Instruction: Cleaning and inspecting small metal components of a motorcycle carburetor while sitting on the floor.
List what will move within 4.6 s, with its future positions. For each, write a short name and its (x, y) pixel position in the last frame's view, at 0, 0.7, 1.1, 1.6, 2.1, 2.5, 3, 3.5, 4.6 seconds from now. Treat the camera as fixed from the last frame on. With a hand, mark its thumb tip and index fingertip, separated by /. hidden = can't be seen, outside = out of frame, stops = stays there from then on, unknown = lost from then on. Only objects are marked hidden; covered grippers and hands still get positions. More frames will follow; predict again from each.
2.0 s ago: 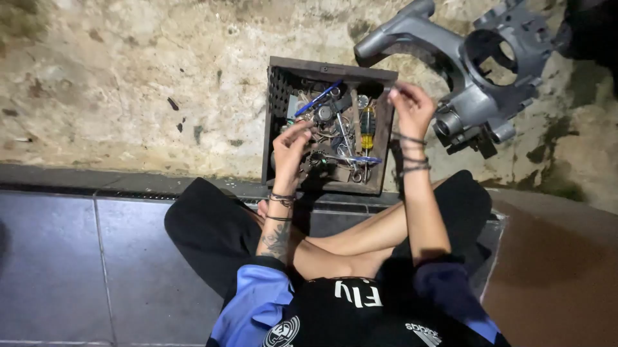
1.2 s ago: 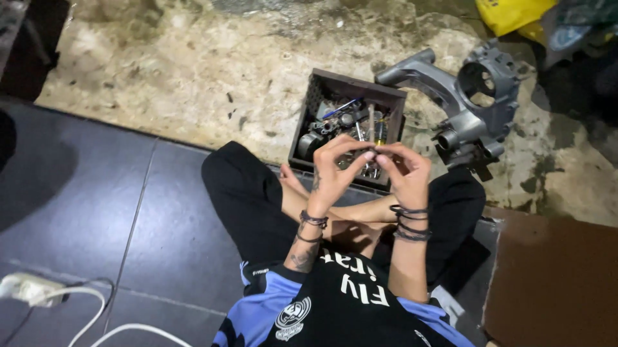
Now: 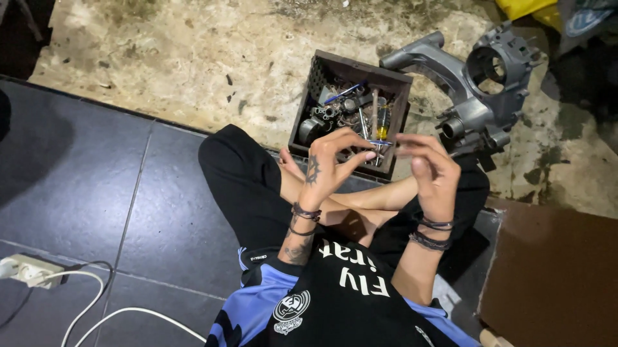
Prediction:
left hand: (373, 154)/(372, 150) (380, 157)/(382, 152) (379, 157)/(380, 151) (380, 158)/(382, 154) (382, 158)/(384, 152) (381, 159)/(383, 152) (379, 157)/(381, 152) (378, 158)/(381, 151) (379, 154)/(380, 147)
right hand: (412, 157)/(395, 154) (379, 164)/(385, 150) (378, 163)/(383, 153) (382, 163)/(380, 154) (380, 164)/(387, 151) (381, 163)/(389, 154) (376, 168)/(383, 141) (379, 160)/(384, 149) (379, 162)/(384, 151)

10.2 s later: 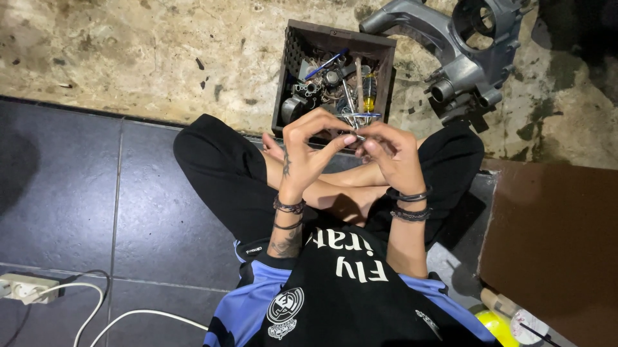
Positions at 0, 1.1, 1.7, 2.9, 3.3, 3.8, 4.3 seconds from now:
small metal rod-shaped part: (354, 134) (352, 134) (355, 136) (331, 111) (323, 79) (311, 80) (303, 80)
small metal sleeve: (362, 137) (367, 135) (367, 140) (340, 115) (332, 86) (324, 66) (331, 35)
left hand: (354, 134)/(352, 128) (352, 136)/(351, 130) (353, 135)/(350, 131) (325, 98)/(315, 125) (318, 60)/(306, 86) (306, 72)/(300, 88) (297, 75)/(298, 91)
right hand: (363, 140)/(356, 136) (366, 143)/(373, 120) (361, 144)/(368, 135) (337, 122)/(341, 117) (332, 89)/(332, 83) (327, 67)/(325, 64) (332, 40)/(332, 32)

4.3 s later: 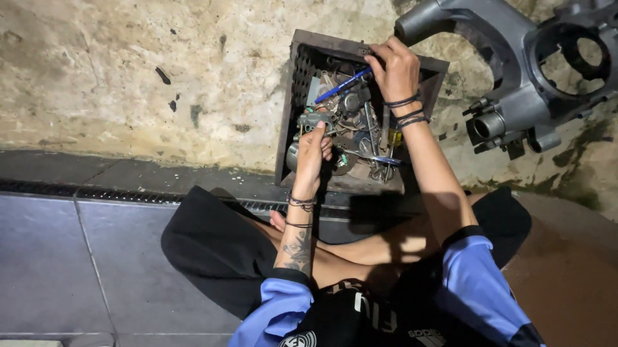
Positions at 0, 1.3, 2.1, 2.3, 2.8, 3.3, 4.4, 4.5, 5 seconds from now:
small metal rod-shaped part: (328, 133) (327, 140) (331, 134) (329, 130) (322, 117) (325, 114) (325, 113) (325, 113) (319, 103)
small metal sleeve: (369, 52) hidden (381, 53) (381, 54) (362, 3) outside (372, 39) (371, 40) hidden
left hand: (320, 124)/(321, 149) (323, 122)/(330, 141) (327, 127)/(333, 133) (324, 125)/(331, 131) (321, 113)/(329, 116) (324, 110)/(331, 114) (325, 111)/(332, 115) (325, 111)/(332, 115) (321, 109)/(316, 95)
right hand: (369, 58)/(372, 48) (361, 95)/(362, 94) (374, 66)/(383, 46) (376, 66)/(381, 44) (380, 7)/outside (364, 1)/(368, 3) (369, 52)/(368, 40) (368, 52)/(369, 39) (415, 92)/(430, 64)

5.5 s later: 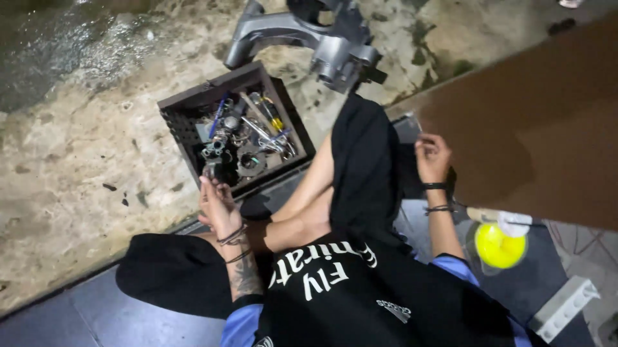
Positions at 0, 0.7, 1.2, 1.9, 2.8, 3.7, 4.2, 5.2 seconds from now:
small metal rod-shaped part: (211, 177) (246, 153) (239, 159) (224, 144) (242, 134) (238, 132) (241, 134) (247, 137)
left hand: (200, 178)/(206, 176) (244, 165)/(238, 151) (237, 177)/(229, 160) (227, 155)/(217, 142) (243, 139)/(234, 132) (236, 136)/(235, 131) (239, 138)/(240, 132) (245, 141)/(246, 135)
right hand: (419, 144)/(422, 137) (401, 201)/(400, 195) (422, 140)/(428, 133) (292, 155)/(290, 147) (277, 129)/(274, 127) (277, 124)/(273, 124) (268, 137)/(275, 138) (269, 127)/(276, 130)

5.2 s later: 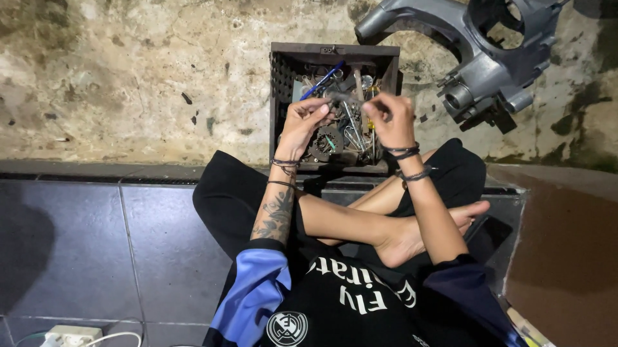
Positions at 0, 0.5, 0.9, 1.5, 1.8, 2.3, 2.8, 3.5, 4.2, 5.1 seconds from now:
left hand: (327, 107)/(329, 100) (325, 109)/(326, 102) (326, 109)/(327, 102) (326, 110)/(326, 101) (326, 110)/(326, 101) (325, 110)/(324, 101) (328, 111)/(327, 103) (333, 113)/(328, 109) (326, 108)/(329, 103) (338, 114)/(331, 103)
right hand: (363, 104)/(367, 109) (358, 111)/(364, 115) (363, 106)/(367, 111) (367, 104)/(371, 110) (366, 105)/(370, 110) (364, 107)/(368, 110) (370, 104)/(372, 109) (359, 113)/(364, 118) (377, 96)/(381, 101) (368, 98)/(379, 106)

